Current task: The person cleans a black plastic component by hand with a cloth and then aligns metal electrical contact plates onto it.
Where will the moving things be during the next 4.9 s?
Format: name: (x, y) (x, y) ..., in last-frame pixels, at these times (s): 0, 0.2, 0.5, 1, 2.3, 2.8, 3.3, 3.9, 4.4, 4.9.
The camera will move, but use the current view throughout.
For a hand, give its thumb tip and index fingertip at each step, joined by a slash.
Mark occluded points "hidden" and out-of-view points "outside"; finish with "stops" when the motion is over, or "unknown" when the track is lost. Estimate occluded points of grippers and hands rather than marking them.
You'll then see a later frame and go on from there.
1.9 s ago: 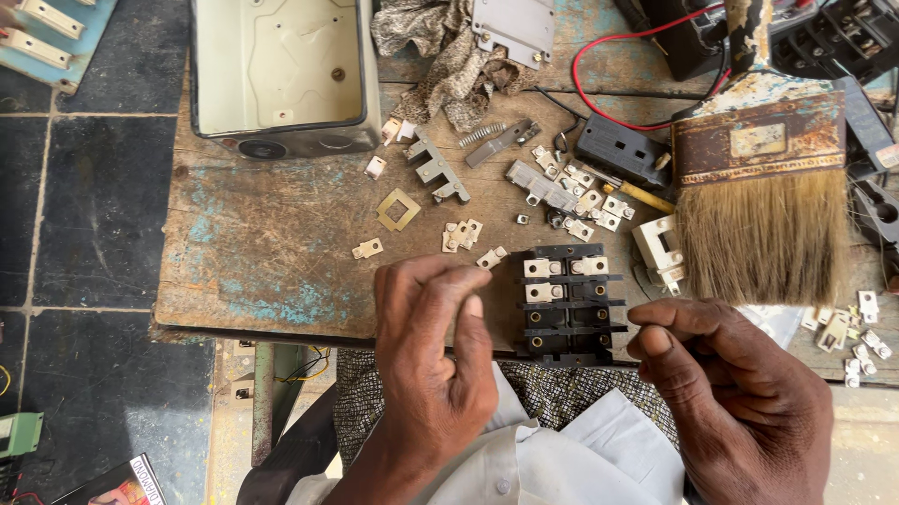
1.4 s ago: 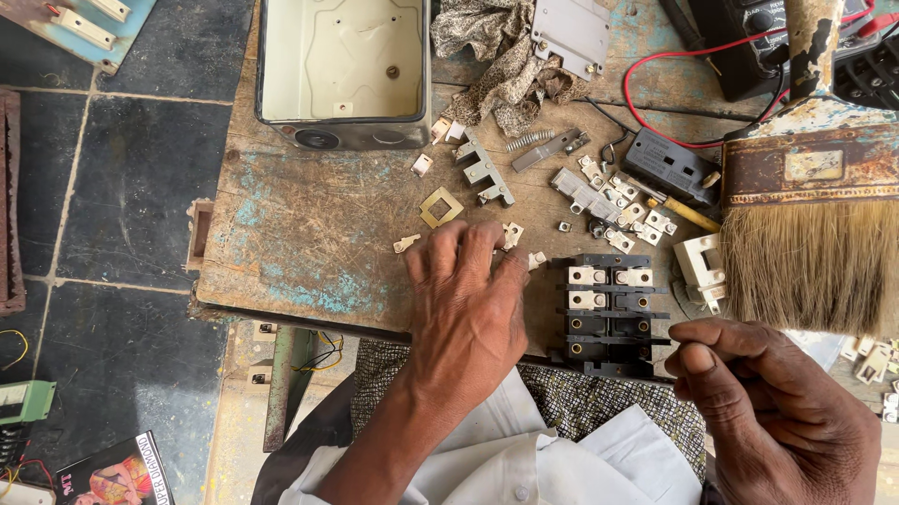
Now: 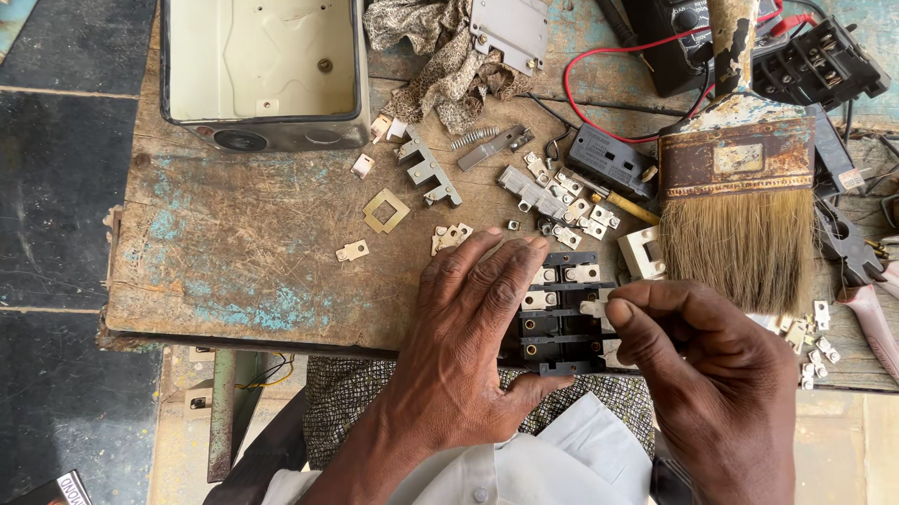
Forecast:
small metal contact plate: (451, 234) (451, 234) (451, 234) (451, 234) hidden hidden (576, 377) (621, 343) (598, 326) (590, 324)
left hand: (572, 388)/(535, 242) (568, 387)/(534, 244) (565, 384)/(535, 245) (568, 390)/(534, 246) (440, 283)/(440, 258) (580, 414)/(575, 407) (566, 391)/(556, 353) (573, 404)/(549, 321) (566, 390)/(532, 255) (565, 389)/(534, 258)
right hand: (622, 314)/(622, 298) (614, 298)/(615, 295) (608, 289)/(611, 299) (605, 281)/(624, 311) (648, 308)/(661, 317) (619, 387)/(603, 380) (621, 377)/(603, 360) (659, 364)/(645, 348) (633, 329)/(622, 323) (619, 329)/(617, 334)

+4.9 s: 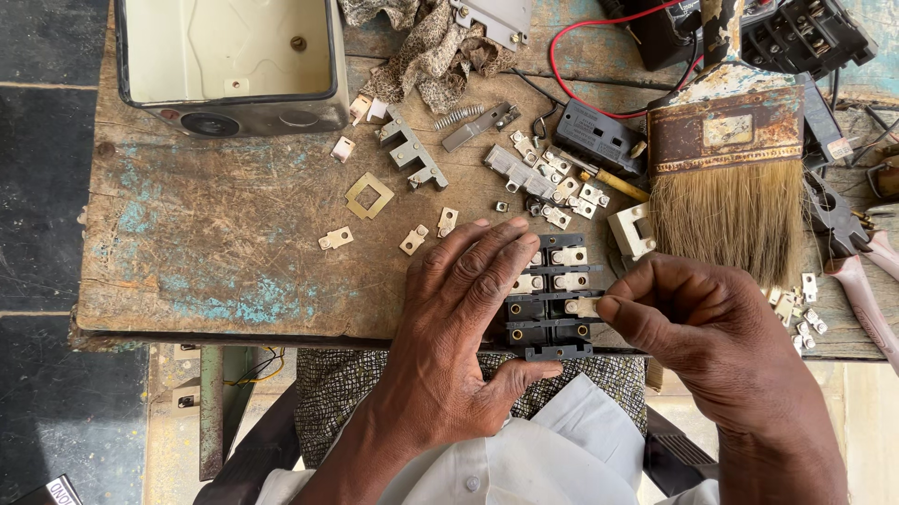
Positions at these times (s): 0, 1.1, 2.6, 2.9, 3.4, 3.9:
small metal contact plate: (413, 240) (413, 240) (542, 337) (533, 308) (547, 302) (547, 304)
left hand: (560, 373)/(524, 241) (394, 264)/(386, 222) (534, 349)/(529, 341) (527, 317)/(518, 333) (543, 305)/(527, 320) (539, 299)/(517, 323)
right hand: (612, 310)/(610, 315) (657, 304)/(664, 322) (564, 351)/(562, 330) (671, 297)/(648, 297) (662, 307)/(654, 295) (657, 310)/(651, 300)

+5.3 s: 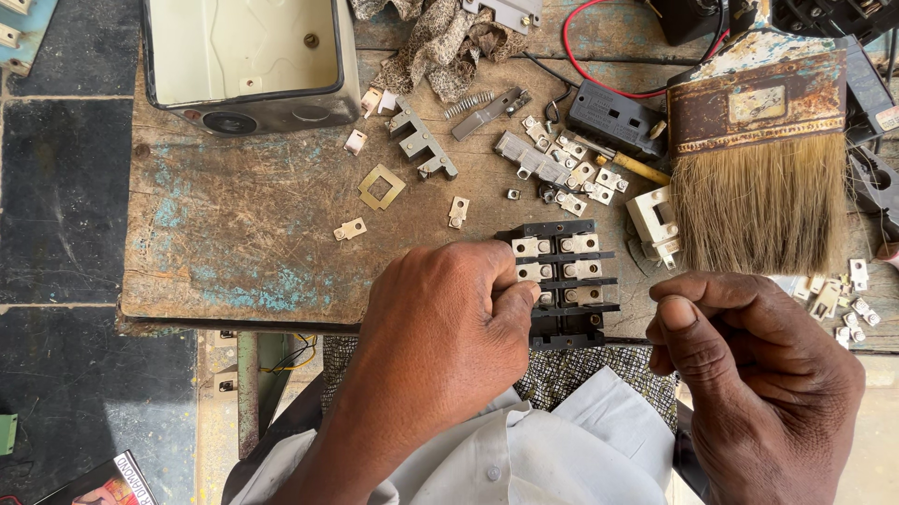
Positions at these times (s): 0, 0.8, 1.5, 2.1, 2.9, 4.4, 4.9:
black plastic contactor block: (559, 283) (559, 283) (559, 283) (559, 283) (559, 283) (557, 286) (531, 282)
small metal contact plate: (541, 297) (517, 297) stops
small metal contact plate: (458, 212) (458, 212) (454, 212) (575, 351) (601, 348) (579, 330) (550, 330)
left hand: (528, 290)/(502, 311) (511, 331)/(502, 291) (451, 250)/(452, 187) (566, 346)/(570, 316) (576, 355)/(590, 317) (553, 366)/(546, 266) (473, 328)/(443, 243)
right hand: (672, 302)/(666, 296) (662, 305)/(657, 295) (653, 312)/(653, 297) (572, 377)/(587, 332) (640, 350)/(614, 341) (614, 325)/(626, 336) (620, 325)/(641, 328)

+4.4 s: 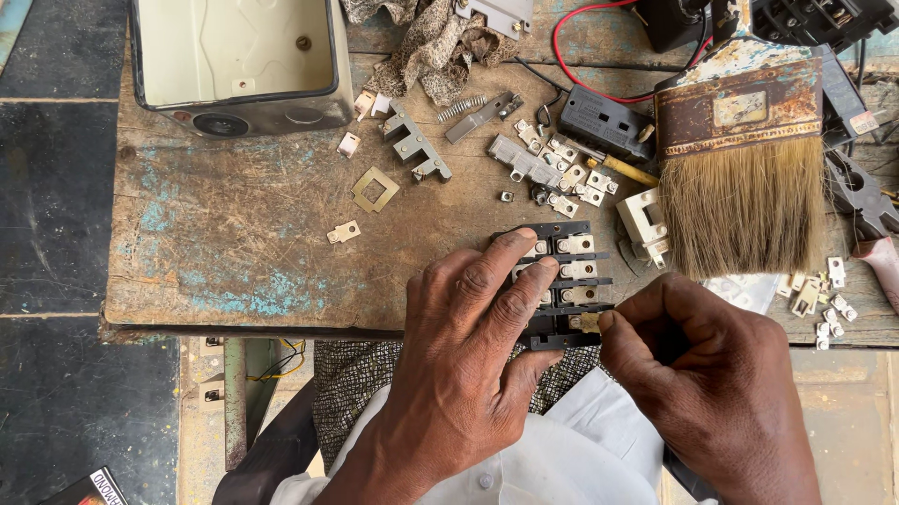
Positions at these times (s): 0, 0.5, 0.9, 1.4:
black plastic contactor block: (558, 285) (534, 280) (556, 276) (537, 273)
small metal contact plate: (587, 323) (561, 322) stops
small metal contact plate: (343, 231) (343, 231) (363, 232) (388, 266)
left hand: (554, 364)/(548, 264) (476, 327)/(447, 242) (366, 266)/(354, 222) (385, 264)/(380, 265)
right hand: (611, 324)/(623, 334) (617, 324)/(637, 326) (581, 351)/(622, 292) (561, 348)/(579, 299)

